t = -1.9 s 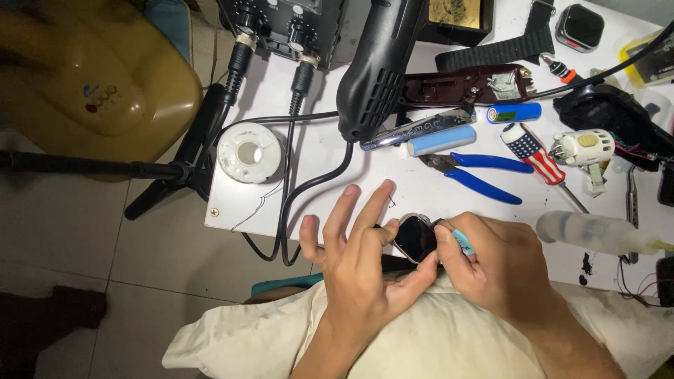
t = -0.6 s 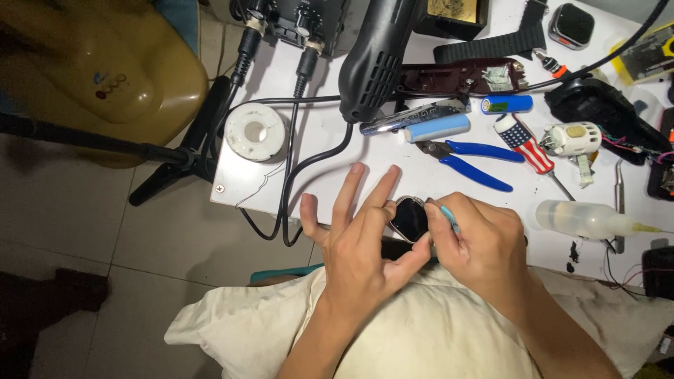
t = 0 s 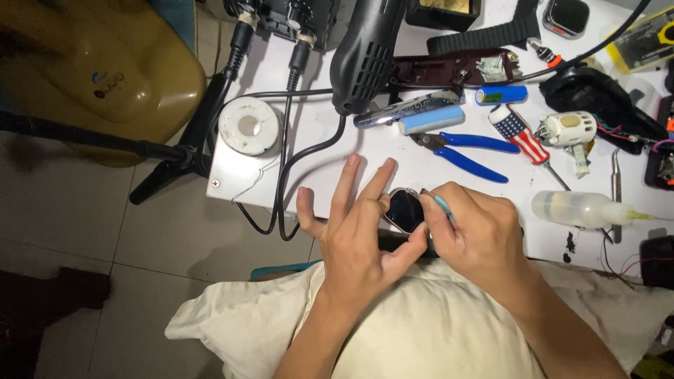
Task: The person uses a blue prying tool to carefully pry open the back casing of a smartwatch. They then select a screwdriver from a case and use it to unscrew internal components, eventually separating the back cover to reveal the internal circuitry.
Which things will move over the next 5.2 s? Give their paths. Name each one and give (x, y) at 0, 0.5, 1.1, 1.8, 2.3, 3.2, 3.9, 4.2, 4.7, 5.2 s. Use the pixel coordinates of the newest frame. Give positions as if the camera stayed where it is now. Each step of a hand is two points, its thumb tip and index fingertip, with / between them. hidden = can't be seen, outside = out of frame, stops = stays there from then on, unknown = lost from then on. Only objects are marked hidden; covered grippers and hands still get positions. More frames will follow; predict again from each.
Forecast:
light blue prying tool: (442, 206) (432, 199) (442, 206) (482, 212) (453, 204) (453, 209) (442, 211) (443, 198) (449, 205) (439, 203)
left hand: (422, 220)/(386, 219) (423, 214)/(388, 203) (419, 218)/(390, 180) (414, 213)/(375, 204) (418, 210)/(384, 193) (416, 210)/(386, 197) (411, 217)/(384, 205) stops
right hand: (431, 195)/(444, 214) (424, 191)/(440, 213) (430, 199)/(440, 214) (463, 205)/(463, 208) (435, 195)/(441, 205) (435, 199)/(439, 206) (426, 198)/(437, 216) (426, 189)/(431, 198) (431, 195)/(437, 204) (425, 193)/(436, 210)

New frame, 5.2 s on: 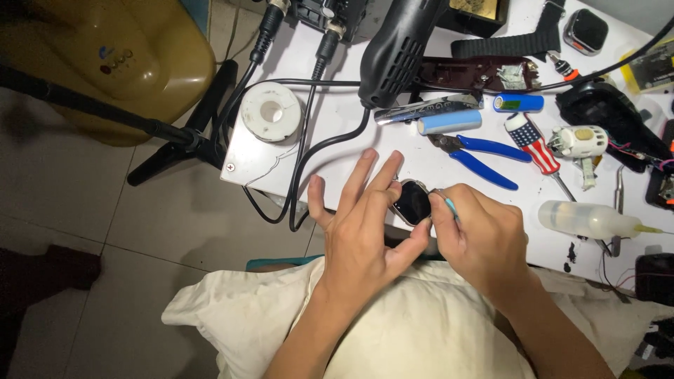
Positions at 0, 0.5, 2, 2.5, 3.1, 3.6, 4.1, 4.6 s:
silver smartwatch with black screen: (412, 202) (412, 202) (417, 203) (424, 207) (417, 202) (422, 209) (412, 218) (407, 239)
light blue prying tool: (450, 206) (451, 196) (442, 192) (480, 182) (467, 192) stops
American flag pattern screwdriver: (532, 144) (532, 144) (532, 144) (532, 144) (532, 144) (532, 144) (532, 144) (579, 145)
left hand: (426, 216)/(398, 203) (424, 216)/(400, 193) (426, 222)/(409, 190) (431, 221)/(413, 192) (421, 214)/(405, 183) (430, 222)/(415, 185) (414, 225)/(401, 192) (411, 240)/(403, 217)
right hand: (437, 196)/(447, 213) (437, 189)/(440, 197) (443, 191)/(448, 192) (484, 186)/(482, 177) outside (626, 201)/(631, 193) (581, 215)/(585, 196) (628, 199)/(626, 202)

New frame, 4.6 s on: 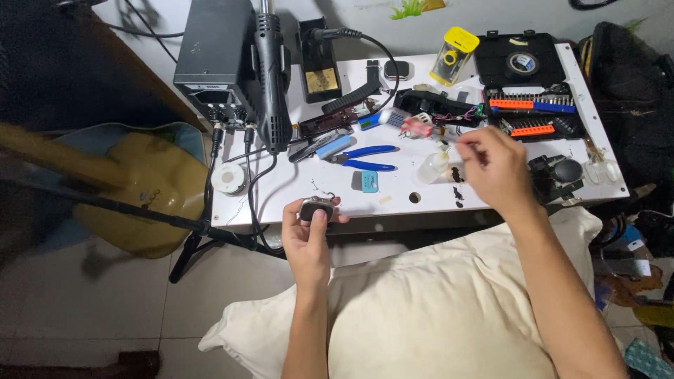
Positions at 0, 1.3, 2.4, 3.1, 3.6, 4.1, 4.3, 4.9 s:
silver smartwatch with black screen: (316, 211) (306, 200) (301, 194) stops
American flag pattern screwdriver: (409, 124) (412, 139) stops
black and orange precision screwdriver: hidden hidden hidden (667, 163) (657, 185) (584, 113) (577, 110) (610, 110)
left hand: (319, 211)/(312, 201) (313, 195)/(300, 184) (307, 188)/(293, 176) (596, 168)/(598, 150) (643, 123)/(634, 126) (582, 90)/(577, 85) (572, 93)/(566, 90) (597, 105)/(603, 104)
right hand: (459, 142)/(459, 144) (470, 158)/(469, 160) (415, 77)/(415, 80) outside/(644, 170) (662, 201)/(643, 185) (579, 117)/(579, 114) (579, 122)/(577, 114) (588, 123)/(596, 86)

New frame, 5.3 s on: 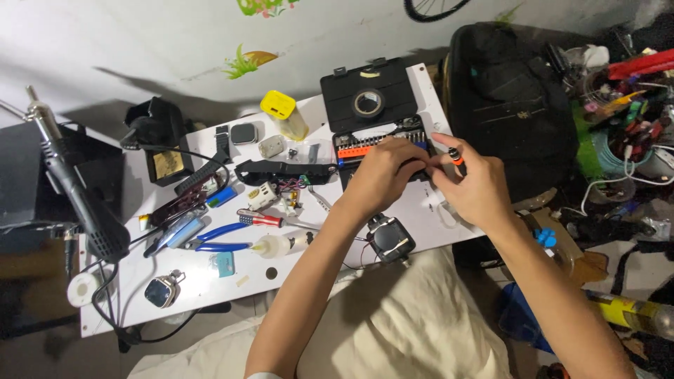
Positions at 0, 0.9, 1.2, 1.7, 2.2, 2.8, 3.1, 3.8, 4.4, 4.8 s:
black and orange precision screwdriver: (458, 161) (455, 154) (448, 155) (419, 148) (434, 114) (405, 132) (388, 139) (456, 120) (424, 141) (429, 140)
left hand: (422, 161)/(430, 156) (348, 132)/(360, 111) (298, 163)/(310, 145) (295, 276)/(298, 283) (384, 258)/(352, 261) (373, 202)/(366, 207) (373, 203)/(366, 208) (376, 204)/(353, 185) (372, 201)/(354, 180) (370, 201)/(355, 182)
right hand: (434, 169)/(432, 136) (431, 159)/(433, 156) (429, 161)/(434, 165) (402, 148)/(398, 147) (413, 118)/(412, 113) (391, 137)/(383, 127) (379, 141)/(376, 134) (430, 120)/(425, 117) (411, 143)/(408, 131) (412, 143)/(407, 134)

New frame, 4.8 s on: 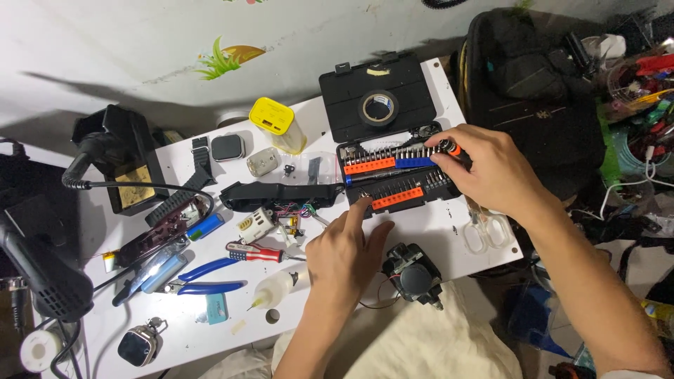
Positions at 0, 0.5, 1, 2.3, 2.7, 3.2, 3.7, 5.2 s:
black and orange precision screwdriver: (455, 151) (444, 174) (403, 192) (394, 186) (480, 144) (477, 163) (463, 152) (480, 138)
left hand: (386, 222)/(367, 201) (375, 219)/(356, 200) (371, 217)/(353, 202) (362, 217)/(369, 212) (361, 207)/(364, 201) (372, 212)/(371, 196) (366, 217)/(385, 203) (420, 157)/(423, 151)
right hand: (435, 154)/(428, 143) (420, 176)/(416, 168) (387, 197)/(381, 189) (380, 197)/(373, 180) (446, 155)/(436, 143) (455, 166)/(448, 157) (442, 155)/(438, 141) (445, 158)/(446, 126)

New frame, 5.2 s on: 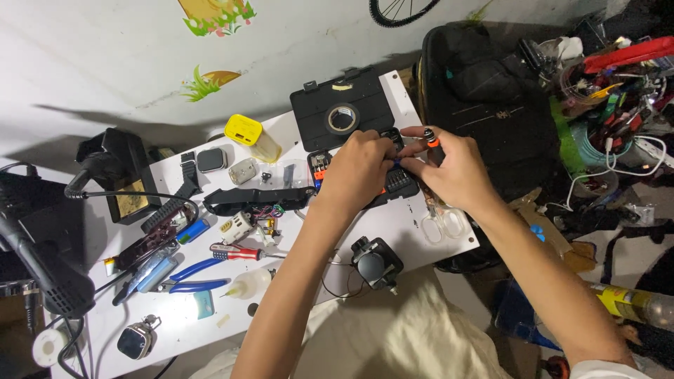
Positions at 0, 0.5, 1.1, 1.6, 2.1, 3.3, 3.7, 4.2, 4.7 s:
black and orange precision screwdriver: (433, 143) (428, 143) (429, 144) (428, 144) (429, 144) (424, 151) (383, 334) outside outside
small metal screwdriver bit: hidden hidden hidden hidden hidden (391, 138) (321, 306) outside outside
left hand: (385, 163)/(388, 157) (311, 132)/(316, 108) (373, 165)/(377, 156) (376, 166)/(379, 159) (377, 162)/(379, 153) (387, 146)/(388, 139) (339, 328)/(326, 284) outside outside
right hand: (405, 162)/(403, 134) (404, 162)/(401, 138) (402, 159)/(399, 139) (400, 158)/(400, 138) (401, 157)/(401, 140) (403, 159)/(401, 144) (371, 334)/(341, 303) outside outside

